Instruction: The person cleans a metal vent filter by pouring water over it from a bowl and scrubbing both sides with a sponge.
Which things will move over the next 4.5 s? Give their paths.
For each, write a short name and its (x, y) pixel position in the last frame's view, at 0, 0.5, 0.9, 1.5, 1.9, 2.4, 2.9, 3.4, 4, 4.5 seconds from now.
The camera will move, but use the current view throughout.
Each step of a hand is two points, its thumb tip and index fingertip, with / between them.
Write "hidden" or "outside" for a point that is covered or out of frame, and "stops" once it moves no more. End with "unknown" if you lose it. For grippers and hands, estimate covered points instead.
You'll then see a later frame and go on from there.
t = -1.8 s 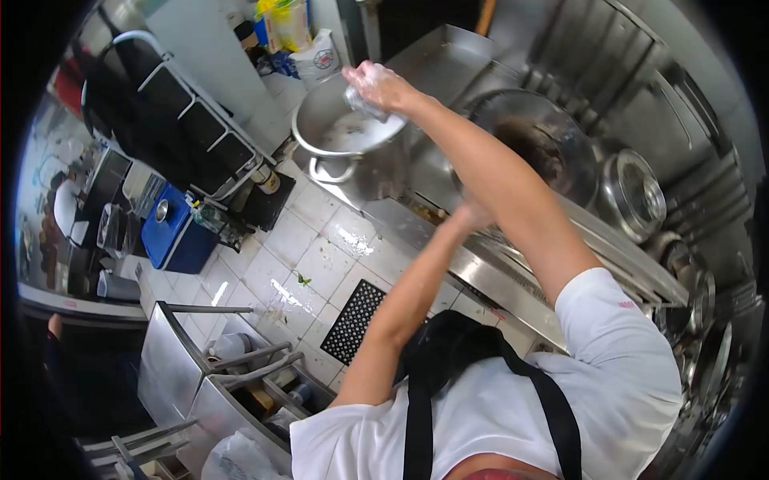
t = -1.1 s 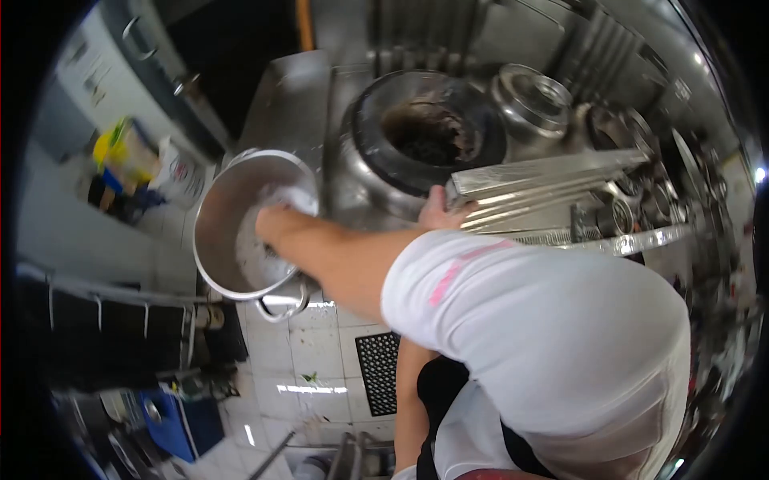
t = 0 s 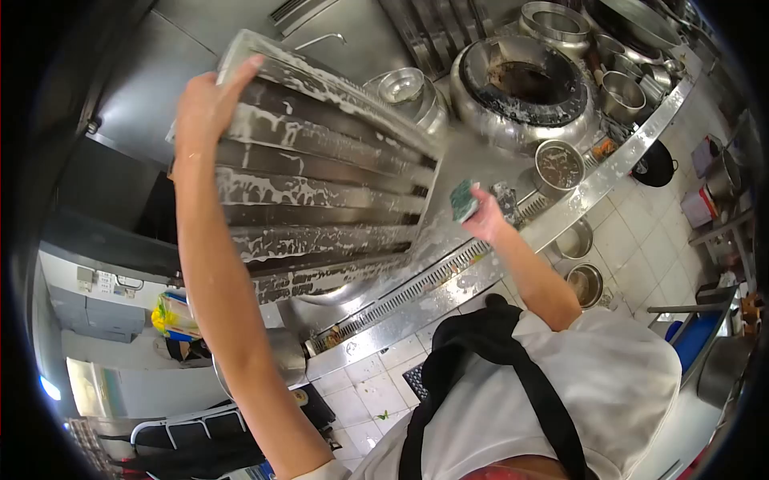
slatted metal vent filter: (318, 186) (320, 214) (306, 201) (319, 181) (318, 189) (326, 164) (326, 191) (323, 179) (329, 183) (327, 189)
green and white sponge: (464, 199) (285, 50) (348, 132) (291, 97) (266, 91) (345, 151) (403, 182) (396, 187) (406, 184) (419, 196)
left hand: (257, 63)/(222, 90) (264, 58)/(247, 76) (242, 88)/(219, 103) (242, 76)/(232, 105) (249, 73)/(233, 100) (262, 67)/(247, 89) (251, 97)/(235, 115) (255, 88)/(227, 105) (257, 81)/(232, 93) (249, 91)/(245, 111)
right hand: (472, 186)/(462, 185) (287, 76)/(295, 45) (342, 149)/(341, 138) (311, 122)/(314, 104) (290, 111)/(274, 101) (363, 161)/(351, 156) (405, 191)/(395, 190) (416, 193)/(402, 184) (405, 192)/(398, 184) (422, 203)/(424, 199)

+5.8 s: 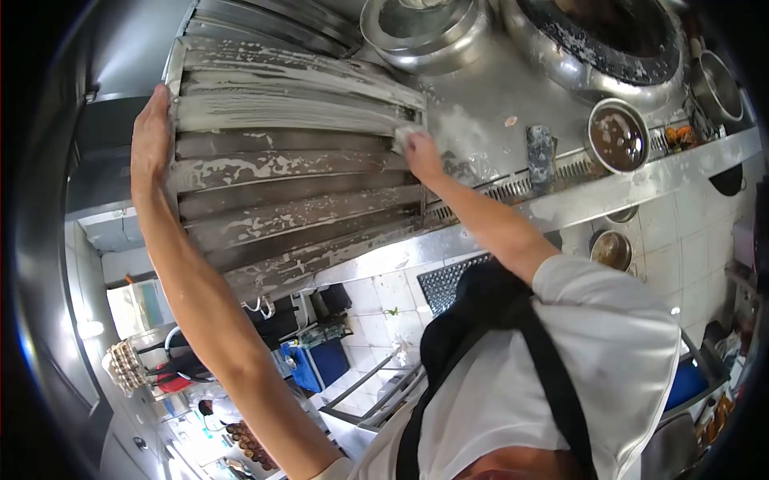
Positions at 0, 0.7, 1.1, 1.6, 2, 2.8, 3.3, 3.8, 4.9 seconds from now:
slatted metal vent filter: (294, 162) (280, 188) (294, 158) (297, 155) (281, 165) (284, 176) (279, 173) (253, 191) (282, 196)
green and white sponge: (406, 138) (229, 148) (247, 143) (214, 144) (390, 147) (197, 197) (284, 167) (197, 207) (266, 198)
left hand: (162, 85)/(171, 91) (155, 106)/(182, 123) (169, 107)/(177, 112) (170, 114)/(168, 121) (169, 122)/(180, 140) (171, 178)/(164, 178) (167, 178)/(167, 179) (156, 198)/(168, 197) (163, 195)/(161, 192)
right hand: (400, 141)/(397, 129) (273, 162)/(251, 154) (283, 158)/(267, 154) (268, 176)/(245, 159) (387, 169)/(380, 152) (223, 198)/(218, 187) (306, 177)/(292, 165) (239, 211)/(222, 210) (297, 207)/(276, 201)

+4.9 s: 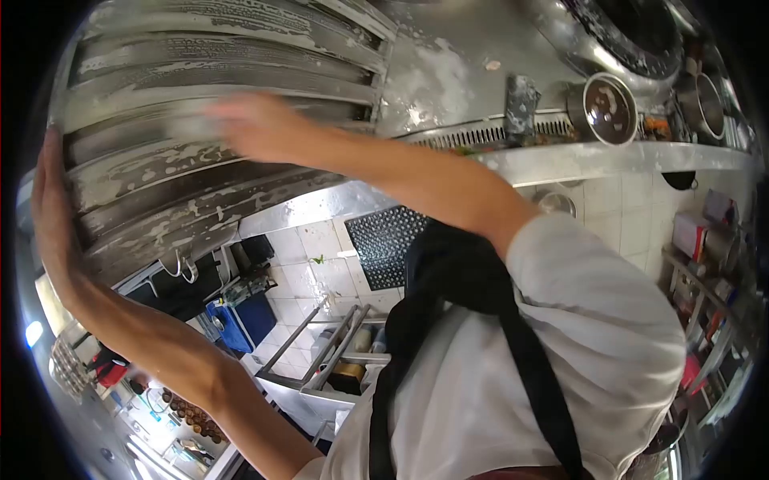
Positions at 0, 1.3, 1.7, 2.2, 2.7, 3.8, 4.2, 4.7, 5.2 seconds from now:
slatted metal vent filter: (216, 120) (226, 107) (222, 61) (195, 40) (190, 86) (106, 169) (82, 207) (116, 259) (142, 211)
green and white sponge: (195, 122) (336, 142) (375, 116) (501, 50) (501, 50) hidden hidden hidden (219, 230)
left hand: (52, 135)/(56, 133) (54, 172)/(55, 160) (57, 172)/(63, 184) (66, 188)/(63, 221) (76, 246)/(65, 267) unknown
right hand: (239, 134)/(208, 127) (330, 148)/(330, 140) (379, 118)/(375, 104) outside unknown

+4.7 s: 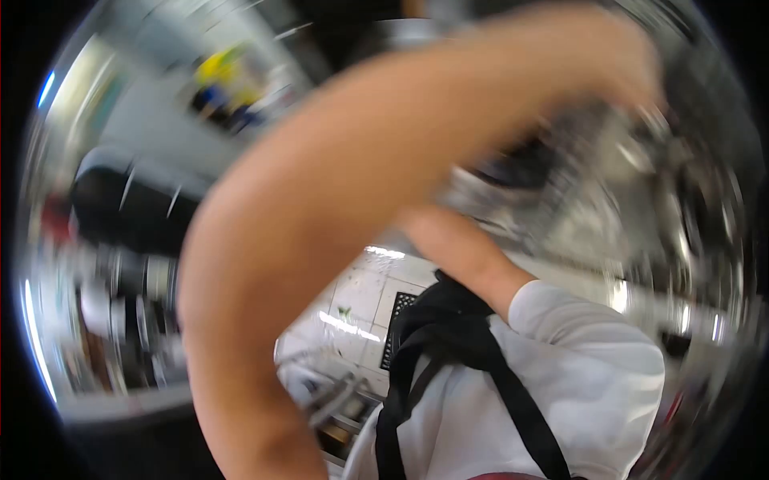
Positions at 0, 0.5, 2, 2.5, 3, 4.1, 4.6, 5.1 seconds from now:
slatted metal vent filter: (589, 156) (647, 184) hidden hidden hidden (671, 149) (723, 173) (705, 189)
green and white sponge: hidden (660, 250) hidden hidden hidden hidden hidden (663, 217)
left hand: (638, 95)/(632, 77) (680, 104)/(648, 58) unknown
right hand: (311, 200)/(299, 169) (652, 279)/(658, 253) unknown

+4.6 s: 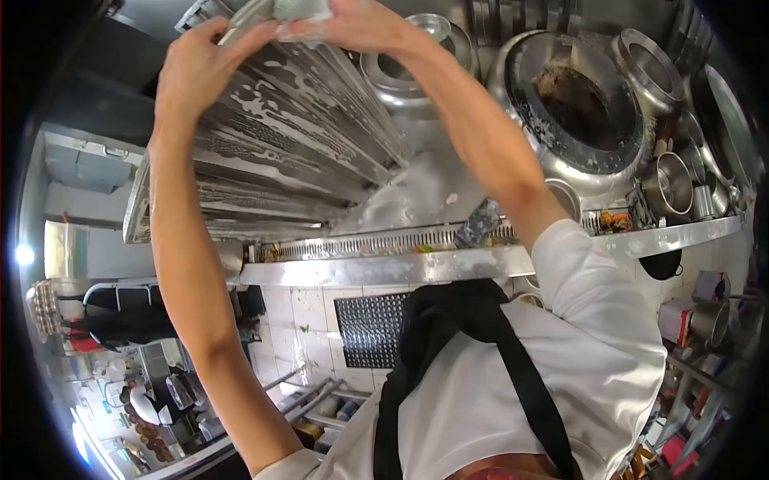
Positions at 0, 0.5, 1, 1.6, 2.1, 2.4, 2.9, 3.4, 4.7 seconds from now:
slatted metal vent filter: (276, 144) (273, 182) (315, 229) (359, 229) (404, 260) (369, 281) (334, 210) (319, 141) (247, 134)
green and white sponge: (300, 14) (418, 169) (409, 115) (527, 148) (564, 241) (549, 227) (484, 102) (510, 185) (510, 185)
small shiny steel bowl: (425, 29) (425, 29) (425, 29) (425, 29) (425, 29) (425, 29) (425, 29) (425, 29) (419, 52)
left hand: (269, 32)/(230, 43) (144, 165)/(133, 161) (199, 277)/(208, 256) (233, 274)/(246, 252) (293, 307)/(300, 308) (269, 313)/(277, 310) (250, 265)/(255, 252) (162, 218)/(161, 214) (198, 53)/(183, 53)
right hand: (303, 47)/(300, 1) (412, 190)/(400, 150) (418, 149)/(371, 121) (534, 187)/(511, 142) (558, 245)/(543, 231) (548, 246)/(521, 222) (477, 124)/(459, 88) (464, 54)/(464, 57) (438, 44)/(439, 35)

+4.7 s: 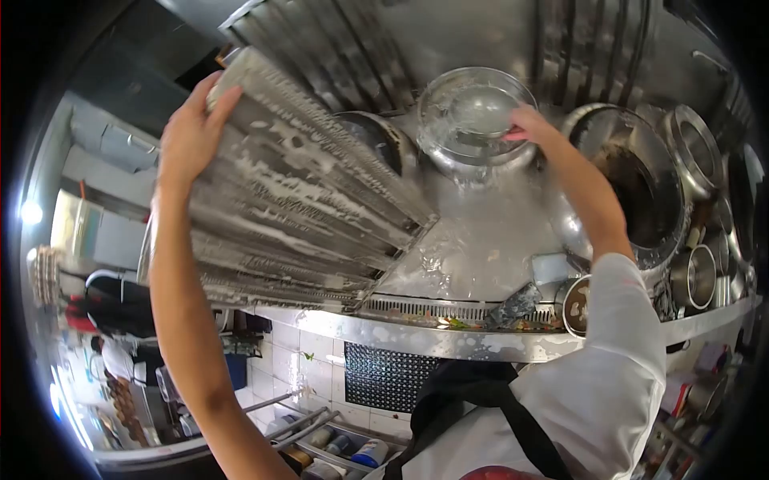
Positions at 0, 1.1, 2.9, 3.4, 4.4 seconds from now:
slatted metal vent filter: (288, 204) (253, 268) (278, 242) (275, 234) (270, 221)
small shiny steel bowl: (483, 115) (436, 79) (357, 129) (437, 103) (492, 90)
left hand: (234, 87)/(216, 78) (147, 264)/(144, 240) (235, 128)/(209, 75) unknown
right hand: (506, 112)/(507, 99) outside/(534, 21) (418, 68)/(424, 87) unknown

